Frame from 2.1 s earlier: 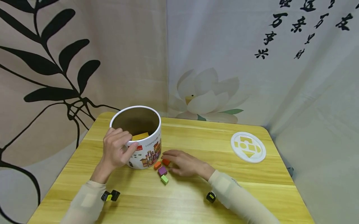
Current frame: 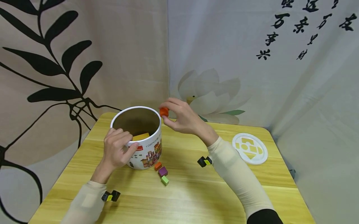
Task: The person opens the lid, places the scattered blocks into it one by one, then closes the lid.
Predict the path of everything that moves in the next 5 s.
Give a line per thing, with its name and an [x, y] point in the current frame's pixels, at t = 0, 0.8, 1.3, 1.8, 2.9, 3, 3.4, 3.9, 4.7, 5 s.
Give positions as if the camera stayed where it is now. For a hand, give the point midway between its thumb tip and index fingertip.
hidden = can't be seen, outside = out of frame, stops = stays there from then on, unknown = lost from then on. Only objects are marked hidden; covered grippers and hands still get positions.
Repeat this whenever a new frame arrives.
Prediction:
red-orange block: [164, 112] [139, 114] hidden hidden hidden hidden hidden hidden hidden hidden
light green block: [165, 180] [165, 180] [165, 180] [165, 180] [165, 180] [165, 180] [165, 180] [165, 179] [172, 171] [175, 160]
right hand: [159, 113] [134, 115] [130, 115] [141, 121] [165, 170] [165, 173] [164, 179] [163, 181] [171, 173] [173, 163]

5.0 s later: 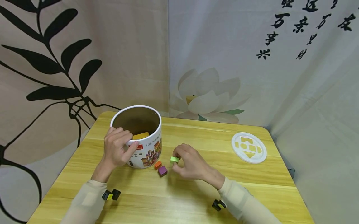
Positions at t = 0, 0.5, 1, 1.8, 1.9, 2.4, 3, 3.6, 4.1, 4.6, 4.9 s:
light green block: [175, 159] [176, 137] [166, 117] [141, 110] [139, 111] hidden hidden hidden hidden hidden hidden
right hand: [173, 162] [175, 139] [164, 119] [141, 111] [139, 112] [131, 110] [137, 114] [156, 130] [167, 146] [162, 163] [158, 166]

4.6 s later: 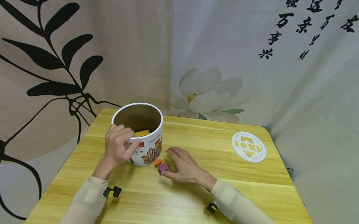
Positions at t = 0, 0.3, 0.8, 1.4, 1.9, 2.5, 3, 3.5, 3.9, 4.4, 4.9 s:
purple block: [163, 168] [163, 168] [163, 168] [170, 167] [175, 154] [178, 132] [171, 115] [152, 106] [140, 107] hidden hidden
right hand: [163, 161] [159, 165] [160, 170] [166, 168] [170, 156] [173, 134] [165, 117] [146, 109] [135, 107] [133, 108] [144, 115]

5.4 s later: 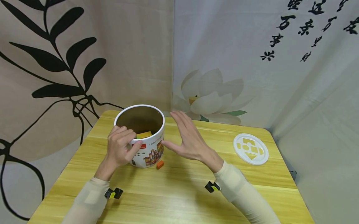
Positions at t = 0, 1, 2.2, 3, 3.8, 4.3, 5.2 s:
orange block: [160, 164] [160, 164] [161, 166] [168, 151] [161, 118] [148, 111] [146, 135]
right hand: [165, 127] [159, 161] [159, 168] [165, 154] [158, 121] [145, 114] [134, 114]

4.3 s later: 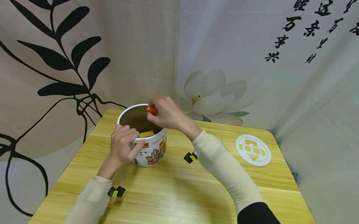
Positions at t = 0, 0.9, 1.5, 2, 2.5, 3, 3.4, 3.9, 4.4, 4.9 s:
orange block: [152, 110] [149, 135] stops
white shape-sorter lid: [254, 150] [254, 150] [254, 150] [254, 150] [254, 150] [254, 150] [254, 150] [253, 151] [248, 148] [228, 128]
right hand: [149, 113] [137, 113] [146, 111] [181, 121] [213, 136] [233, 150] [236, 155] [240, 159] [237, 155] [221, 139]

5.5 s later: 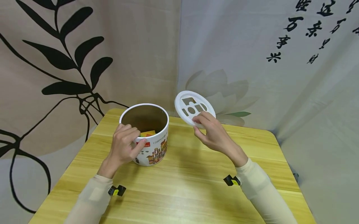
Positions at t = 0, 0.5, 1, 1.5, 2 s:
white shape-sorter lid: [195, 110] [169, 106] [149, 116] [145, 119] [145, 119]
left hand: [137, 141] [138, 133] [123, 116] [128, 118] [129, 119]
right hand: [192, 125] [169, 122] [152, 131] [150, 134] [155, 118]

